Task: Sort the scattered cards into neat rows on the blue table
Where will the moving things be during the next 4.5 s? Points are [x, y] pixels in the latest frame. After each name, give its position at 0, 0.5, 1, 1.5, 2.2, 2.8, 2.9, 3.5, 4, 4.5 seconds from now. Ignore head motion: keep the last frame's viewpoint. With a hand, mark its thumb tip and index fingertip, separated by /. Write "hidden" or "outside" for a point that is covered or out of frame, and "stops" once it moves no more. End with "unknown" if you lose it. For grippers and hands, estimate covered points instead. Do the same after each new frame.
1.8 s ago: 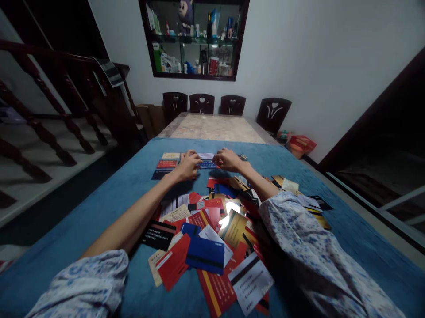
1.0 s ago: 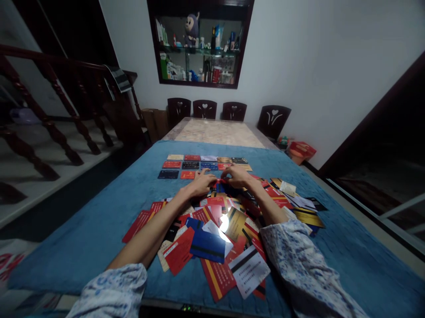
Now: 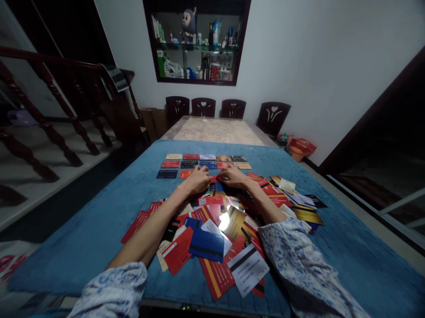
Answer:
red card with gold emblem: [214, 179] [214, 179] [214, 177] [214, 176] [213, 171] [213, 170] [213, 171] stops
left hand: [209, 182]/[207, 186] [208, 181]/[208, 184] [205, 176]/[207, 179] [201, 175]/[208, 175] [201, 175]/[207, 175] [203, 172]/[208, 169] [205, 173]/[208, 171] [201, 178]/[206, 175] [202, 180]/[208, 171] [204, 181]/[208, 168]
right hand: [220, 180]/[216, 180] [219, 182]/[216, 181] [221, 178]/[215, 176] [223, 175]/[218, 175] [221, 170]/[219, 169] [215, 168]/[212, 166] [212, 171]/[210, 169] [223, 174]/[217, 170] [222, 179]/[217, 170] [220, 178]/[216, 165]

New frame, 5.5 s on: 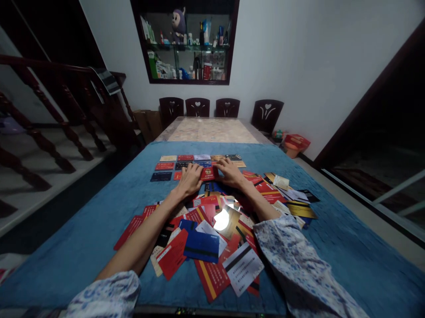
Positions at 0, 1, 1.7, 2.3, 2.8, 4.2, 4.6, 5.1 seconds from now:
red card with gold emblem: [209, 174] [219, 170] [220, 163] [220, 163] [219, 163] [219, 164] [220, 165] [218, 168]
left hand: [201, 181]/[204, 171] [210, 177]/[214, 171] [213, 167]/[216, 164] [214, 168]/[216, 165] [214, 169]/[214, 166] [214, 169]/[216, 169] [214, 168]/[216, 167] [203, 166]/[206, 169]
right hand: [215, 179]/[212, 166] [227, 176]/[225, 169] [227, 168]/[224, 161] [227, 168]/[225, 163] [228, 168]/[225, 165] [229, 167]/[226, 166] [229, 167]/[224, 162] [220, 161]/[220, 164]

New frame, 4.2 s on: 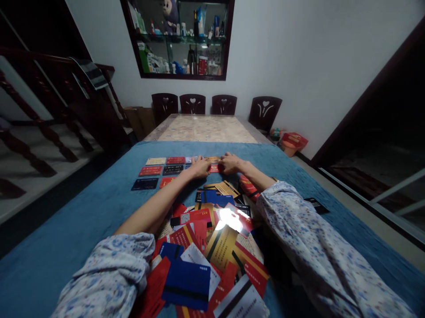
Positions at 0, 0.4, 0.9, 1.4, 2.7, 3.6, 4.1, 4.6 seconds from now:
red card with gold stripe and text: hidden hidden hidden hidden [107, 263] [122, 245] [128, 228] [131, 217]
left hand: [208, 173]/[209, 173] [207, 172]/[210, 171] [194, 171]/[197, 175] unknown
right hand: [224, 171]/[221, 170] [224, 171]/[219, 165] [215, 165]/[214, 168] [194, 181]/[192, 184] [123, 261]/[108, 251] [126, 251]/[128, 237] [132, 232]/[130, 226] [140, 216]/[136, 209]

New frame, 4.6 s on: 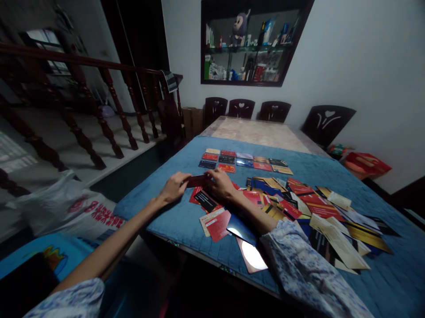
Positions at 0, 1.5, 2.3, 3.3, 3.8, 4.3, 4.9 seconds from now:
red card with gold stripe and text: [197, 181] [200, 176] [211, 169] [225, 155] [226, 150] stops
left hand: [187, 182]/[193, 179] [193, 183]/[198, 170] [204, 175]/[210, 165] [216, 161]/[221, 156] [220, 154]/[222, 152] stops
right hand: [207, 180]/[204, 176] [210, 183]/[206, 170] [220, 176]/[218, 168] [230, 163]/[230, 158] [233, 155]/[232, 152] stops

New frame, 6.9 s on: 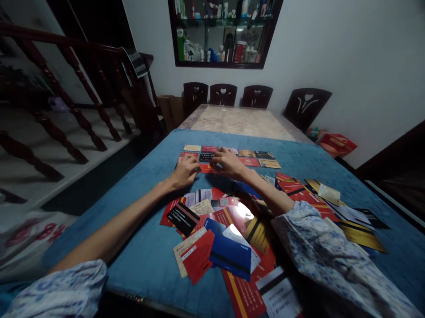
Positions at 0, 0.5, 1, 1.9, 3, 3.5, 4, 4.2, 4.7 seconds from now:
black card with white text: [183, 218] [183, 218] [186, 212] [183, 193] [187, 180] [194, 175] [191, 174] [192, 182] [190, 179]
left hand: [198, 171]/[201, 174] [188, 196]/[189, 192] [186, 205]/[188, 194] [181, 200]/[186, 188] [179, 178]/[183, 179] [183, 177]/[188, 176] [179, 173]/[185, 171] [179, 175]/[185, 169] [184, 182]/[189, 175]
right hand: [212, 166]/[211, 168] [198, 186]/[195, 186] [193, 188]/[190, 187] [193, 199]/[190, 190] [200, 180]/[200, 183] [201, 178]/[198, 176] [196, 172]/[195, 168] [194, 177]/[194, 174] [197, 180]/[194, 174]

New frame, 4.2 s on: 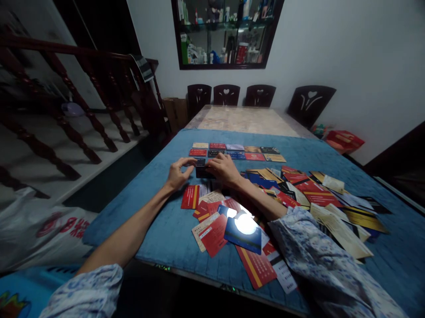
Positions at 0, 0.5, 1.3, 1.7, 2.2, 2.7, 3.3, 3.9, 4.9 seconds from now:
black card with white text: [205, 172] [203, 170] [202, 171] [201, 171] [202, 172] [208, 164] [216, 154] stops
left hand: [192, 167]/[197, 163] [196, 174]/[200, 168] [195, 177]/[200, 166] [196, 178]/[200, 164] [196, 178]/[201, 166] [201, 170]/[206, 160] [209, 160]/[212, 153] stops
right hand: [206, 169]/[204, 167] [207, 172]/[205, 167] [210, 178]/[204, 164] [210, 178]/[207, 164] [210, 178]/[209, 165] [216, 171]/[214, 160] [223, 161]/[221, 153] [225, 157]/[223, 152] [224, 158]/[220, 153]

